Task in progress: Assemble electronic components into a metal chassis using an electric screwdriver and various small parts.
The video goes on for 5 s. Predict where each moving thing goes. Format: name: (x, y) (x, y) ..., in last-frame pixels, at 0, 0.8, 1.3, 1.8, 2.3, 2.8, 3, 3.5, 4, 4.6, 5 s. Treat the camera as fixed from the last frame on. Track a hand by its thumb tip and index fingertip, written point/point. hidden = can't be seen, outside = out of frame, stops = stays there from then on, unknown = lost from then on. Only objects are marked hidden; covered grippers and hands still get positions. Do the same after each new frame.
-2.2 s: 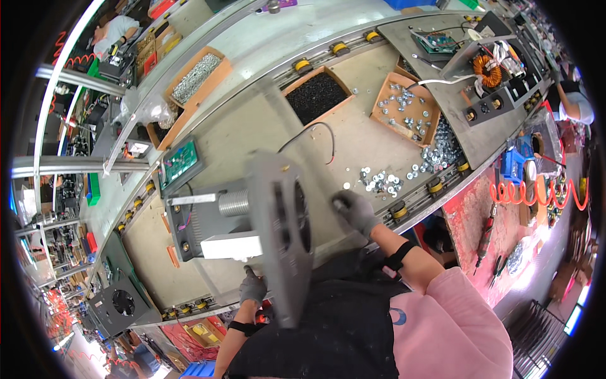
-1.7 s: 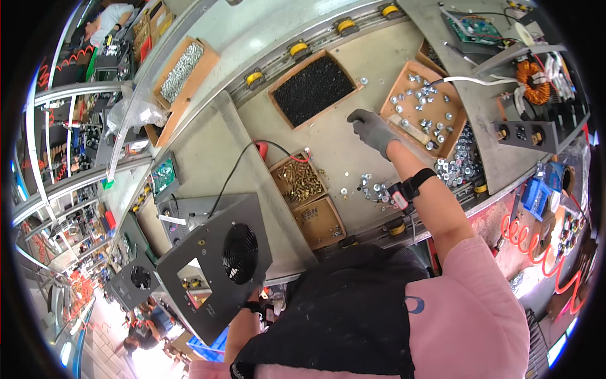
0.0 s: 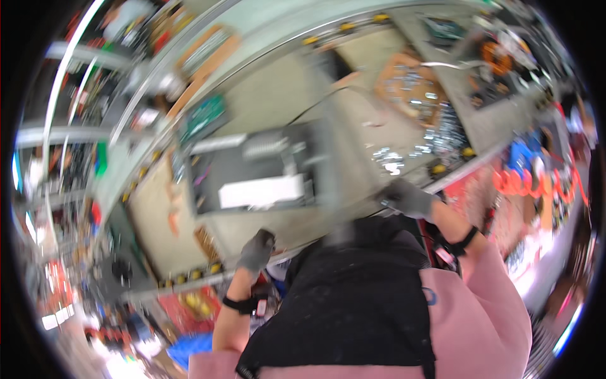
dark gray metal chassis with fan: (275, 171) (347, 134) (356, 146) stops
gray conveyor pallet: (270, 142) (309, 120) (316, 123) (304, 111) stops
bent copper busbar: hidden (240, 210) (248, 212) (263, 171) (269, 159) (282, 144) (290, 136) (292, 131) (289, 134) (283, 144) (252, 164)
left hand: (272, 237)/(271, 233) (220, 221)/(217, 214) (225, 222)/(223, 215) (248, 184)/(242, 174) (254, 173)/(253, 164) (263, 166)/(262, 156) (269, 160)/(269, 153) (271, 158)/(271, 148) (269, 160)/(268, 151) (262, 166)/(261, 158) (247, 172)/(249, 166)
right hand: (388, 202)/(381, 199) (286, 190)/(279, 184) (303, 206)/(297, 194) (267, 184)/(262, 175) (270, 178)/(270, 177) (279, 169)/(281, 168) (284, 165)/(285, 167) (284, 161)/(291, 162) (281, 163)/(284, 165) (293, 161)/(296, 167) (263, 180)/(262, 174)

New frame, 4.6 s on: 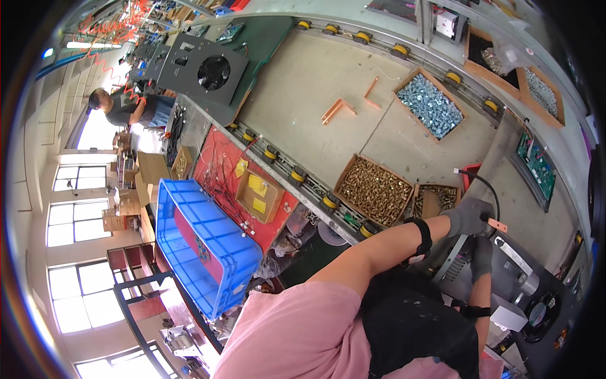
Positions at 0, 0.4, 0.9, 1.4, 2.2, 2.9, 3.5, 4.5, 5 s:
bent copper busbar: (495, 224) (486, 212) (490, 205) (488, 194) (494, 213) (516, 262) (518, 246) stops
left hand: (486, 229)/(488, 219) (473, 212)/(475, 207) (480, 205)/(480, 201) (479, 196)/(480, 190) (482, 212)/(482, 205) (502, 264)/(509, 252) (467, 253)/(474, 243) (471, 232)/(472, 228) (471, 231)/(468, 230)
right hand: (480, 234)/(474, 237) (460, 219)/(462, 211) (473, 215)/(466, 220) (466, 216)/(461, 215) (468, 236)/(465, 230) (474, 277)/(487, 269) (476, 285)/(490, 281) (485, 297)/(496, 280) (488, 299)/(497, 284)

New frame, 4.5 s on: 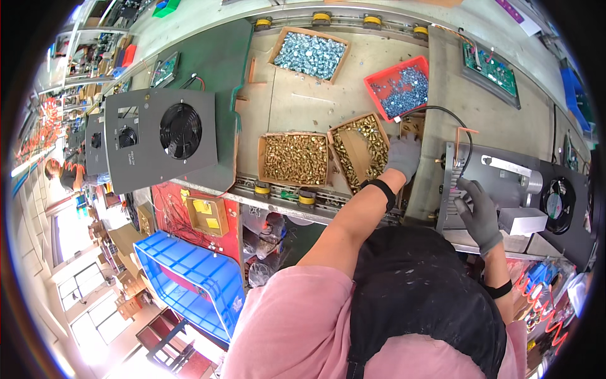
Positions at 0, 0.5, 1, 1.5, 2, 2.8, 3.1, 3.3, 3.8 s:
bent copper busbar: (460, 133) (460, 133) (460, 133) (455, 128) (467, 174) (468, 179) (468, 179) (463, 180) (461, 170)
brass bolt: hidden hidden (441, 189) (472, 203) (478, 194) (474, 182) (473, 182) (469, 178) (459, 170)
left hand: (415, 148)/(415, 144) (413, 147)/(411, 148) (446, 190)/(447, 177) (443, 132)/(438, 121) (450, 174)/(453, 162) (456, 180)/(458, 170) (459, 181)/(459, 170) (460, 186)/(458, 171) (455, 175)/(448, 161)
right hand: (459, 204)/(461, 182) (463, 205)/(464, 185) (454, 187)/(448, 178) (479, 204)/(470, 198) (485, 197)/(478, 186) (472, 188)/(480, 180) (471, 191)/(480, 183) (464, 186)/(474, 178) (490, 174)/(489, 171)

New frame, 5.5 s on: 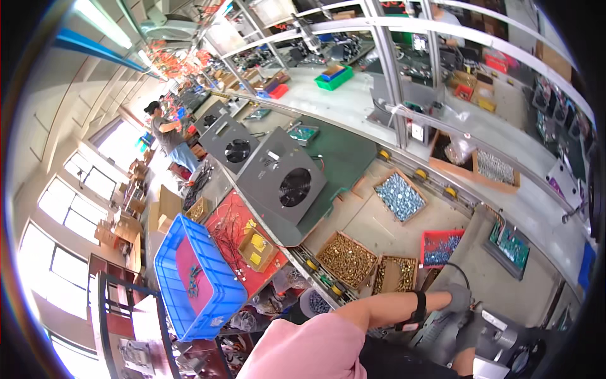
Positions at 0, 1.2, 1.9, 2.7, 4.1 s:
bent copper busbar: (472, 305) hidden (469, 314) hidden (419, 268)
left hand: (467, 306)/(465, 303) (463, 312)/(459, 310) (466, 315)/(460, 310) (445, 297)/(447, 286) (387, 247)/(380, 243)
right hand: (481, 306)/(471, 309) (477, 313)/(471, 316) (475, 313)/(466, 323) (464, 296)/(461, 297) unknown

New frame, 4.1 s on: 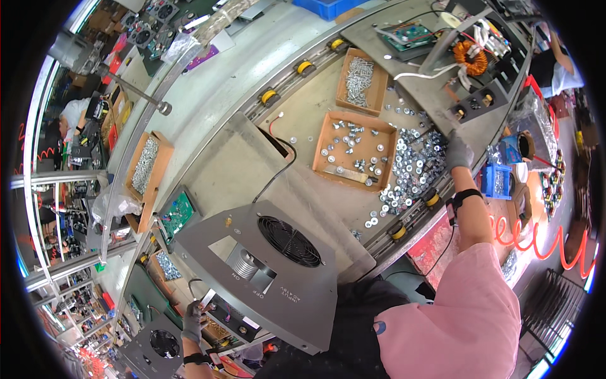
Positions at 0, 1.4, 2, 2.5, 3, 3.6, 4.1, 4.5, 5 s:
dark gray metal chassis with fan: (260, 275) (260, 275) (275, 260) (260, 281) (260, 281) (260, 281) hidden hidden hidden
gray conveyor pallet: (237, 194) (237, 194) (241, 224) (212, 262) (212, 262) (212, 262) hidden hidden hidden
bent copper busbar: (202, 305) (202, 305) (205, 304) (203, 318) (203, 318) hidden hidden hidden hidden
green conveyor pallet: (142, 298) (142, 298) (142, 298) (142, 298) (155, 308) (151, 312) (158, 309) stops
pallet carrying chassis with orange coil: (459, 71) (494, 61) (494, 61) hidden hidden hidden hidden hidden hidden
bunch of bent copper busbars: hidden hidden hidden (172, 297) (172, 297) (180, 303) (170, 319) (196, 342) (225, 365)
left hand: (198, 305)/(199, 303) (196, 305)/(199, 305) (204, 298)/(207, 296) (211, 303)/(203, 301) (199, 328)/(187, 325) (187, 336)/(176, 333) (181, 321)/(182, 313) (199, 349)/(205, 341) (228, 364)/(228, 351)
right hand: (454, 143)/(453, 134) (365, 195)/(362, 180) (370, 231)/(368, 223) (322, 313)/(315, 313) (204, 319)/(200, 317) (187, 299)/(183, 295) (167, 313)/(164, 314) (193, 327)/(186, 324) (210, 363)/(210, 358)

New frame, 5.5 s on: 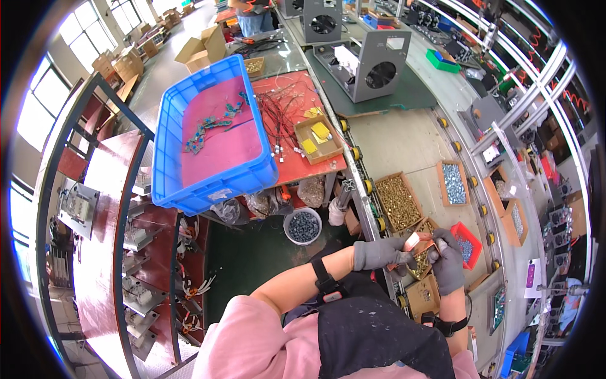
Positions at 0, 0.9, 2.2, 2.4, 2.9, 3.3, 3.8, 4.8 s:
bunch of bent copper busbars: (418, 244) (292, 162) (254, 134) stops
left hand: (412, 258)/(415, 255) (289, 182)/(289, 164) (198, 151)/(202, 150) (192, 154)/(196, 155) (200, 153)/(205, 157) (219, 148)/(227, 147) (220, 128)/(223, 127) (231, 136)/(228, 130)
right hand: (440, 240)/(434, 235) (278, 175)/(284, 158) (264, 124)/(260, 130) stops

